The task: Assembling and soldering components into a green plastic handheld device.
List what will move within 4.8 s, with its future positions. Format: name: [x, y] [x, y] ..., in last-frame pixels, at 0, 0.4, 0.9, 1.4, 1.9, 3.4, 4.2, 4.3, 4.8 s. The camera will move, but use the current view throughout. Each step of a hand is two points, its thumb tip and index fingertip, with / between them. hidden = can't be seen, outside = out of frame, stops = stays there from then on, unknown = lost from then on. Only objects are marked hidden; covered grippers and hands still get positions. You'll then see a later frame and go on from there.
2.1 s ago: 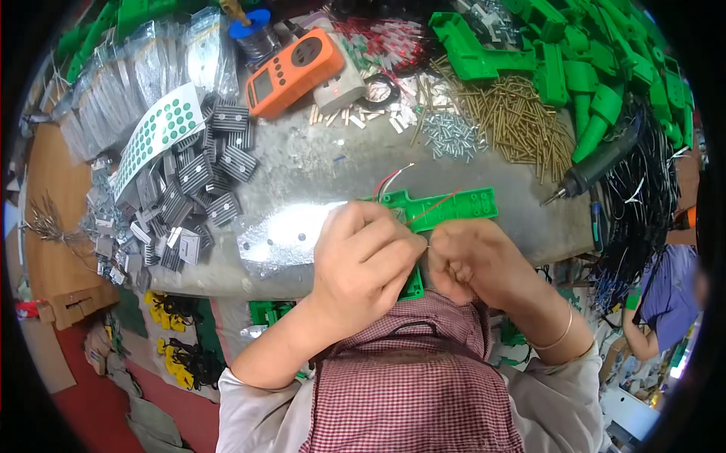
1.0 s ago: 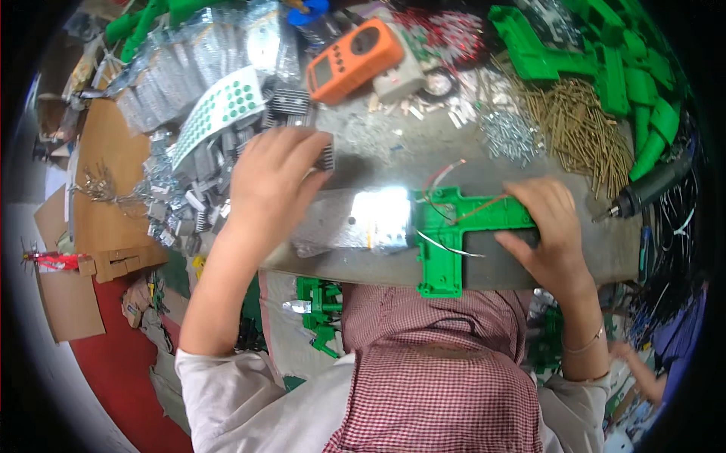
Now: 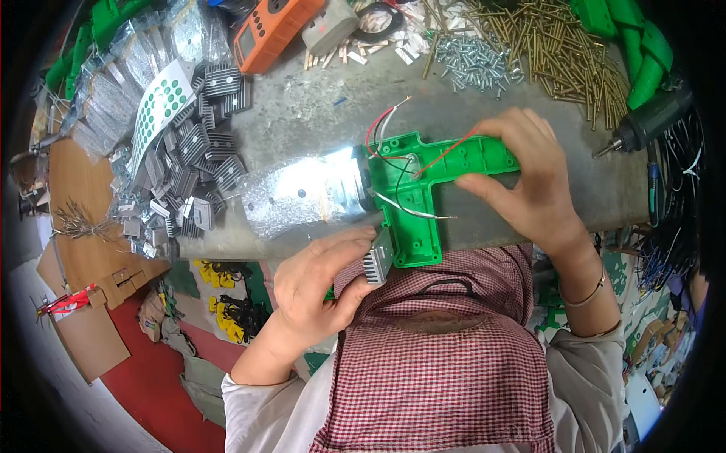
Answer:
green plastic housing with metal blade and wires: [414, 176] [416, 174] [419, 172] [402, 163] stops
grey finned heat sink: [378, 258] [379, 255] [373, 252] [366, 248] stops
left hand: [381, 277]/[364, 241] [386, 270]/[364, 238] [349, 272]/[375, 259] [349, 225]/[321, 149] [323, 214]/[303, 153] [482, 313]/[503, 289] [414, 308]/[403, 280] [339, 160]/[332, 140] [317, 99]/[312, 92]

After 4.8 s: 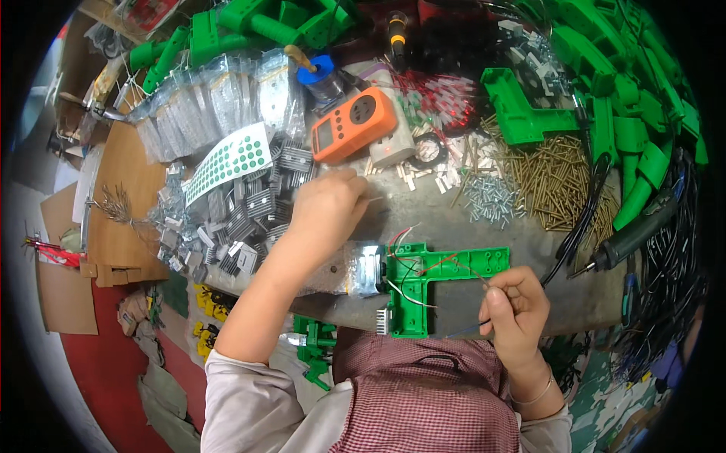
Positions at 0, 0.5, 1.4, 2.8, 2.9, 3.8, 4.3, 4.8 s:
black power cord: [579, 226] [577, 230] [577, 236] [559, 241] [558, 240] [542, 239] [539, 241] [550, 233]
small white insulating sleeve: hidden [382, 230] [433, 283] [453, 297] [455, 286] hidden hidden hidden
left hand: [366, 197]/[363, 190] [386, 229]/[382, 224] [419, 288]/[411, 279] [391, 319]/[399, 295] [410, 312]/[418, 294] [421, 294]/[425, 274] [419, 300]/[423, 293] [416, 304]/[420, 298]
right hand: [487, 292]/[488, 291] [469, 276]/[475, 275] [454, 297]/[462, 297] [457, 310]/[463, 296] [453, 305]/[457, 294] [442, 288]/[449, 286] [438, 284]/[446, 292] [443, 300]/[440, 294]

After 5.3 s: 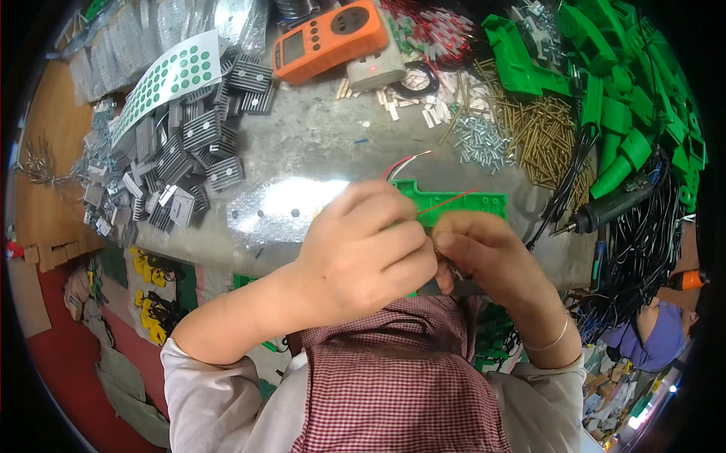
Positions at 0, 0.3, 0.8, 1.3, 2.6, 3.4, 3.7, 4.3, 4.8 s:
black power cord: [564, 190] [564, 189] [564, 194] [565, 199] [581, 172] [571, 191] [574, 193] [575, 186] [574, 187]
left hand: [413, 258]/[423, 251] [412, 256]/[421, 242] [406, 255]/[418, 243] [406, 257]/[417, 246] [454, 231]/[464, 220] [448, 231]/[463, 224] [450, 238]/[463, 231] stops
right hand: [440, 240]/[438, 254] [437, 252]/[448, 241] [432, 256]/[447, 239] [428, 289]/[437, 272] [496, 241]/[493, 223] [478, 251]/[484, 250] [480, 235]/[477, 261] [485, 240]/[482, 242] [480, 237]/[488, 229]

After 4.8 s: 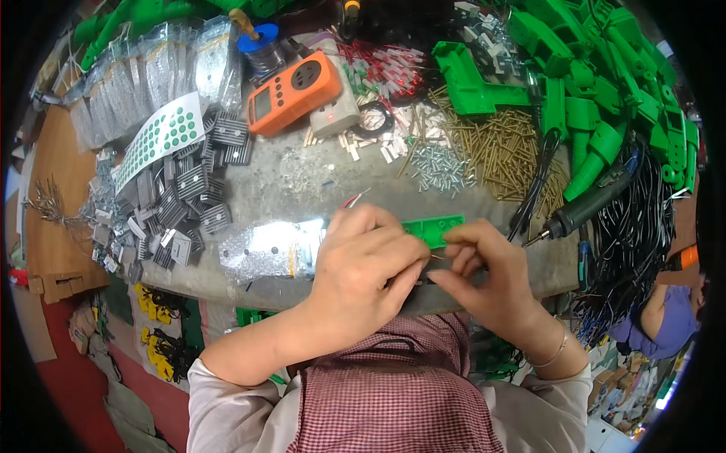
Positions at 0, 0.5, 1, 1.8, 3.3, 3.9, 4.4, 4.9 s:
black power cord: [530, 198] [522, 203] [501, 246] [497, 254] stops
black and yellow soldering iron: [352, 11] [352, 11] [352, 11] outside [518, 116] [502, 100] [570, 144] [619, 190]
thin piece of solder wire: hidden hidden hidden hidden [177, 231] [234, 189] hidden hidden
left hand: [411, 264]/[418, 255] [351, 270]/[346, 250] [161, 251]/[160, 243] [326, 263]/[318, 232] [292, 249]/[301, 219] [334, 201]/[355, 171] [330, 202]/[346, 173] [342, 279]/[355, 270]
right hand: [440, 259]/[447, 251] [491, 219]/[490, 237] [487, 198]/[492, 212] outside [550, 61]/[536, 62] [522, 48]/[514, 53] unknown

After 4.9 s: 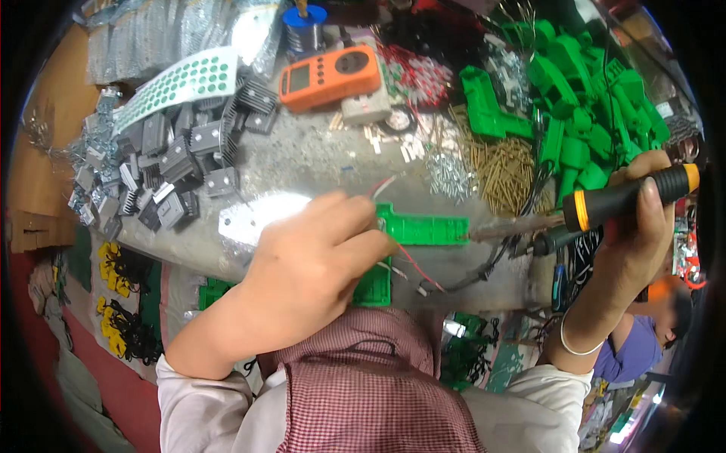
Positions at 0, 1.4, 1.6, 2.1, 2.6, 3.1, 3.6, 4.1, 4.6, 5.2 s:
black and yellow soldering iron: [613, 202] [583, 231] [589, 236] [552, 219] [548, 215] [547, 206] [506, 35] [417, 11] stops
thin piece of solder wire: hidden hidden [259, 205] [262, 183] hidden hidden hidden hidden hidden hidden
left hand: [363, 257]/[381, 248] [382, 272]/[420, 260] [362, 256]/[401, 244] [378, 256]/[405, 239] [379, 264]/[406, 246] [307, 209]/[305, 190] [384, 280]/[395, 267] [381, 262]/[391, 246] stops
right hand: [647, 174]/[625, 157] [614, 196]/[594, 189] [625, 202]/[601, 197] [583, 190]/[558, 185] [576, 186]/[552, 184] [574, 179]/[549, 178] [498, 28]/[491, 26] [464, 125]/[459, 100] [409, 277]/[418, 269] [417, 263]/[417, 260]

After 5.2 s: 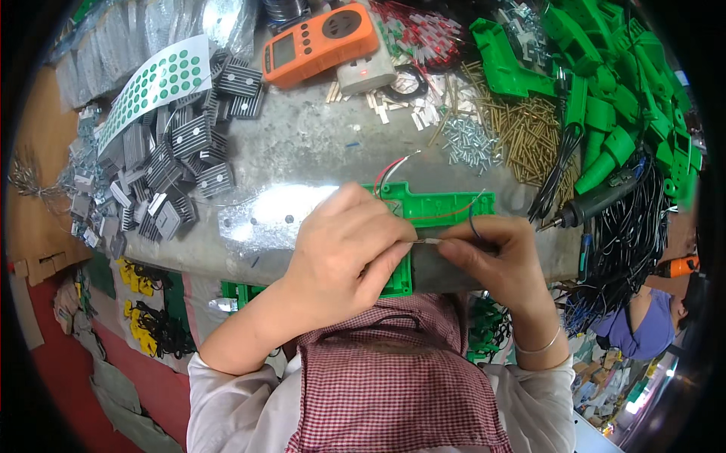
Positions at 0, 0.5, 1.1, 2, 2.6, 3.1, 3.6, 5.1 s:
small white insulating sleeve: [432, 241] [414, 242] [422, 269] [422, 269] [422, 269] [422, 269] [422, 269] hidden
small white insulating sleeve: hidden hidden hidden [437, 169] [391, 195] [387, 202] [383, 208] [370, 173]
small white insulating sleeve: hidden hidden hidden hidden hidden hidden [478, 154] [497, 206]
left hand: [398, 245]/[405, 238] [407, 257]/[410, 232] [398, 198]/[395, 174] [397, 190]/[393, 186] [376, 205]/[372, 182] [394, 212]/[392, 199] [390, 223]/[389, 195] [435, 219]/[437, 214]
right hand: [439, 249]/[439, 245] [428, 243]/[432, 245] [408, 119]/[407, 110] [430, 176]/[425, 162] [405, 196]/[405, 184] [394, 123]/[402, 119] [479, 166]/[481, 157] [488, 212]/[493, 201]

